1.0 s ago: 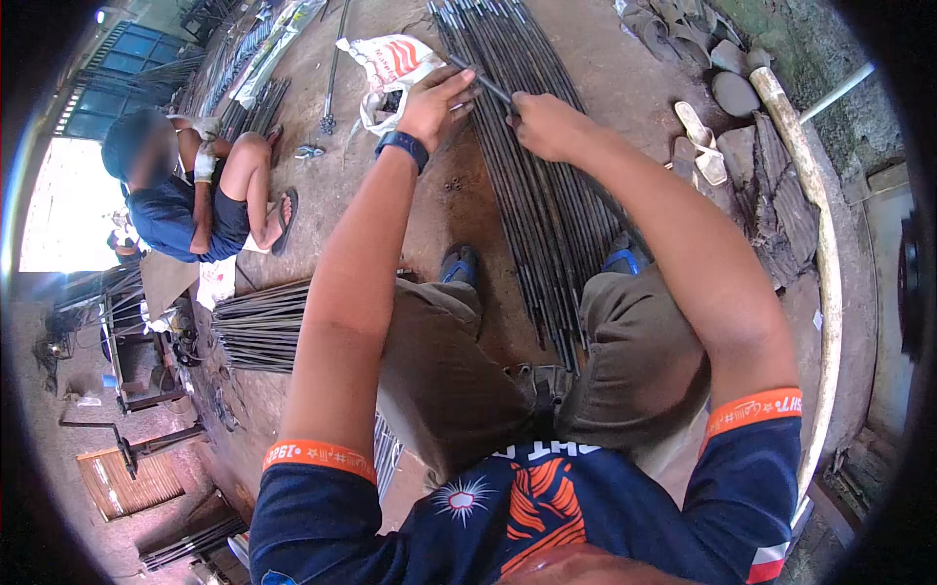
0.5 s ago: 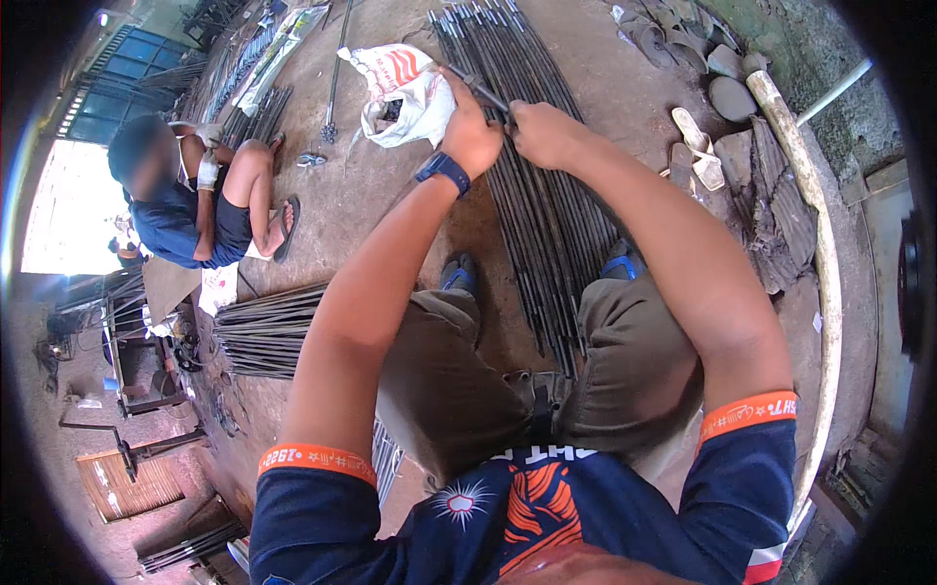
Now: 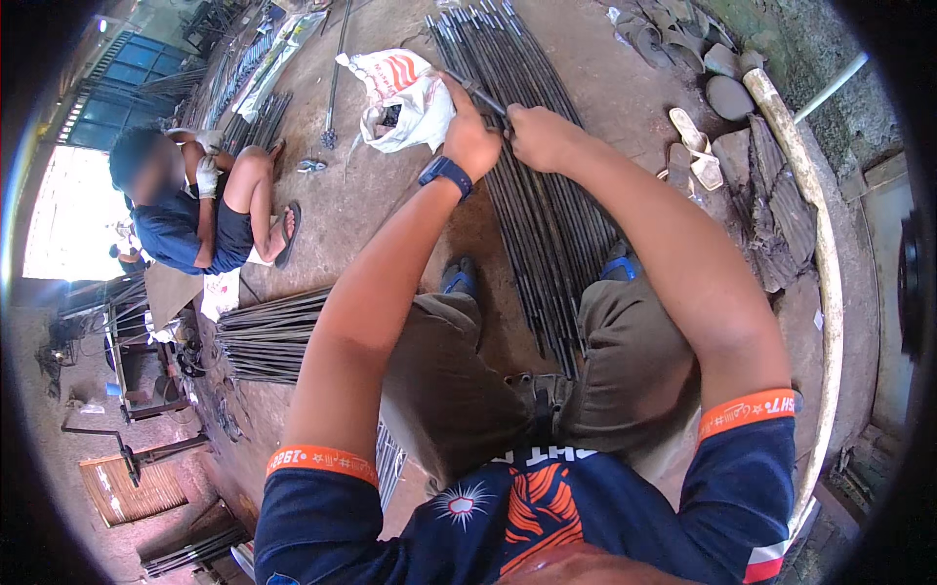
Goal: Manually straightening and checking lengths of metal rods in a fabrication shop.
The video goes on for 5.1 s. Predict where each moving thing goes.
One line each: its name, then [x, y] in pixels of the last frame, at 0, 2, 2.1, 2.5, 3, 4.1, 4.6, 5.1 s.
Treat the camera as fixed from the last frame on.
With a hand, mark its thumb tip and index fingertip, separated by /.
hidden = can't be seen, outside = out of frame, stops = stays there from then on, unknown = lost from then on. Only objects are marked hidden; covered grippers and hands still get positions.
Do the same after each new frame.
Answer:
long dark threaded metal rod: [490, 104] [825, 212] [895, 216] [617, 69] [516, 151] [589, 207] [570, 204] [546, 206]
small metal nut: hidden hidden hidden hidden hidden hidden [442, 163] [447, 118]
left hand: [490, 130]/[434, 80] [603, 173]/[604, 170] [634, 161]/[632, 162] [501, 35]/[527, 25] [505, 142]/[507, 135] [446, 204]/[444, 198] [445, 164]/[443, 169] [449, 105]/[452, 106]

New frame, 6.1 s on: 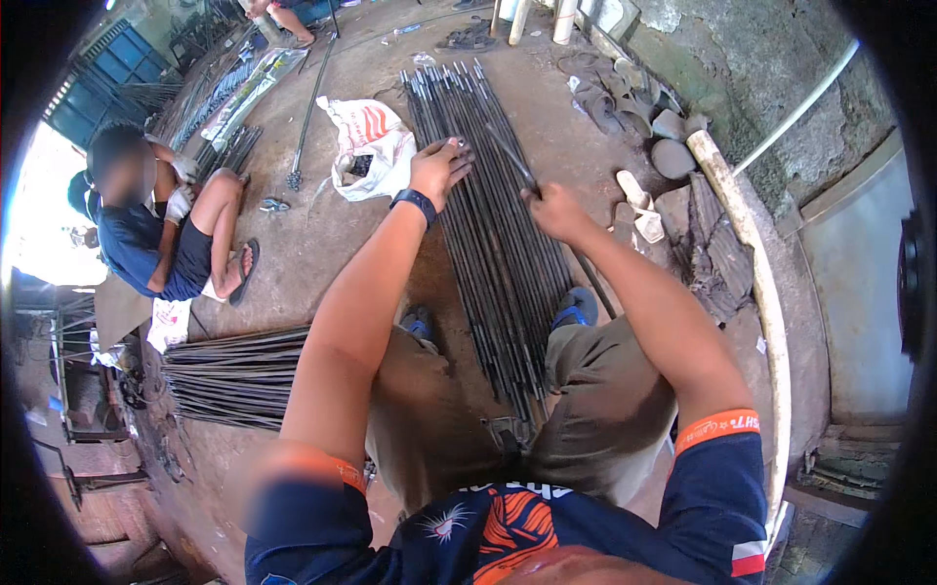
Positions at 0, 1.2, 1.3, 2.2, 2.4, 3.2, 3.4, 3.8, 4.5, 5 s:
long dark threaded metal rod: [533, 186] [495, 177] stops
left hand: [452, 138]/[459, 142] [460, 131]/[466, 134] [460, 131]/[465, 134] [460, 133]/[460, 133] [457, 132]/[456, 132] [459, 126]/[468, 126] [459, 129]/[462, 128] [465, 131]/[457, 134] stops
right hand: [528, 191]/[536, 193] [506, 205]/[509, 206] [505, 205]/[508, 206] [509, 208]/[509, 206] [506, 209]/[508, 206] [514, 208]/[514, 203] stops

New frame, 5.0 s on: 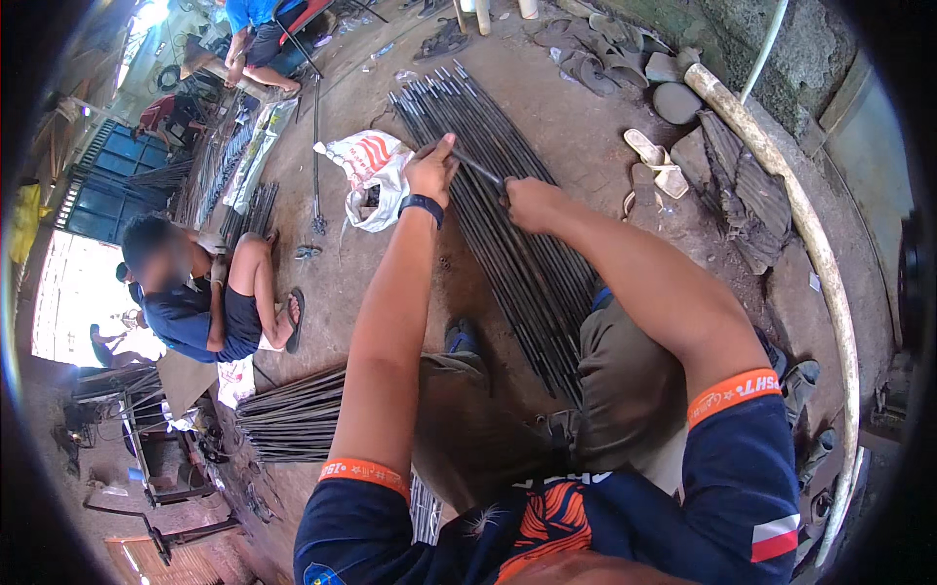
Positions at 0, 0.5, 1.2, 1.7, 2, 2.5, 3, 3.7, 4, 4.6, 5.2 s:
left hand: [448, 137]/[447, 140] [440, 139]/[453, 141] [434, 152]/[426, 147] [443, 146]/[435, 137] [439, 142]/[437, 137] [448, 142]/[446, 139] stops

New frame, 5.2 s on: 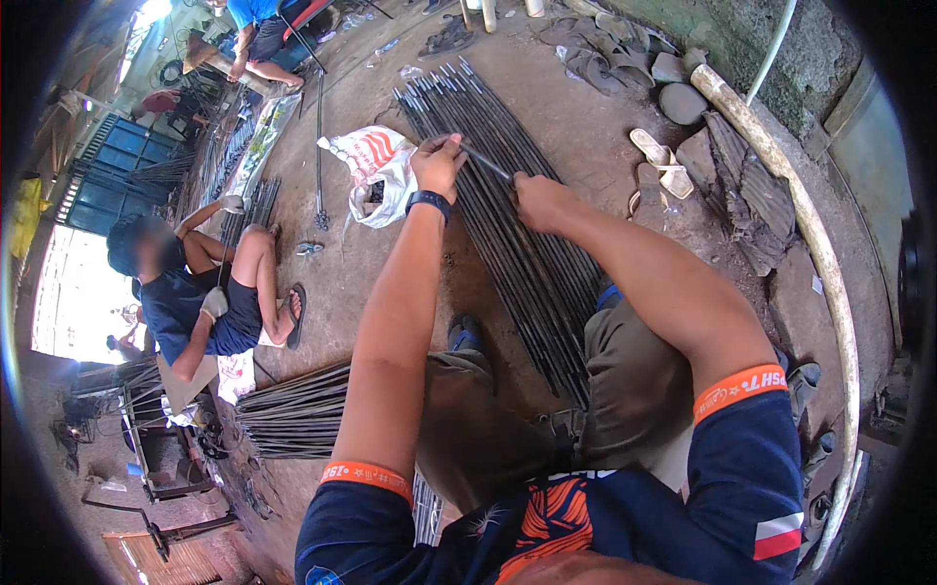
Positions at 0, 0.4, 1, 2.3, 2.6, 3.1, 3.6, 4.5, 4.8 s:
left hand: [455, 137]/[450, 138] [450, 134]/[448, 136] [447, 136]/[454, 139] [441, 148]/[449, 160] [452, 135]/[458, 152] [464, 128]/[461, 143] [457, 126]/[459, 139] stops

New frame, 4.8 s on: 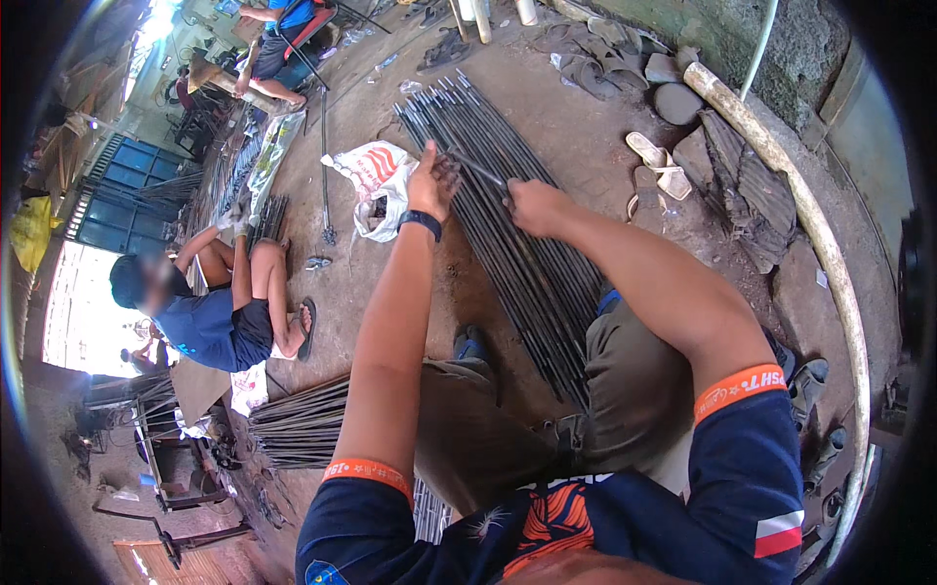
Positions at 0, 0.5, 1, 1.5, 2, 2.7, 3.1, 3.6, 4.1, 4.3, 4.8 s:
small metal nut: [449, 155] [451, 153] [452, 152] [458, 156] [468, 160] [472, 154] [447, 152] [456, 155] [457, 158] stops
left hand: [434, 147]/[447, 155] [447, 145]/[450, 151] [438, 143]/[438, 146] [455, 142]/[450, 153] [465, 148]/[467, 160] [447, 158]/[457, 176] [416, 179]/[421, 195] [434, 156]/[456, 170] [442, 165]/[439, 181] [466, 153]/[465, 163] [455, 161]/[463, 174]

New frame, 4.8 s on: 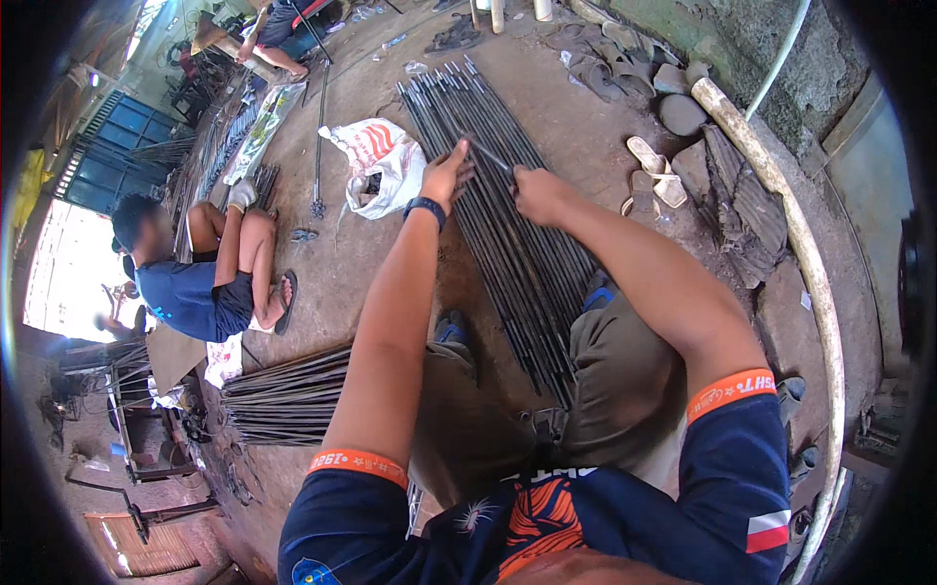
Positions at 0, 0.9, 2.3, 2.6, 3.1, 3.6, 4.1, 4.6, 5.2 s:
small metal nut: [470, 142] [464, 143] [461, 141] [478, 145] [482, 142] [474, 140] [477, 143] [493, 152] [482, 148]
left hand: [461, 142]/[466, 156] [450, 149]/[444, 161] [441, 150]/[442, 161] [471, 140]/[474, 154] [474, 145]/[475, 159] [459, 148]/[463, 161] [470, 169]/[455, 183] [476, 139]/[493, 156] [461, 146]/[475, 158]

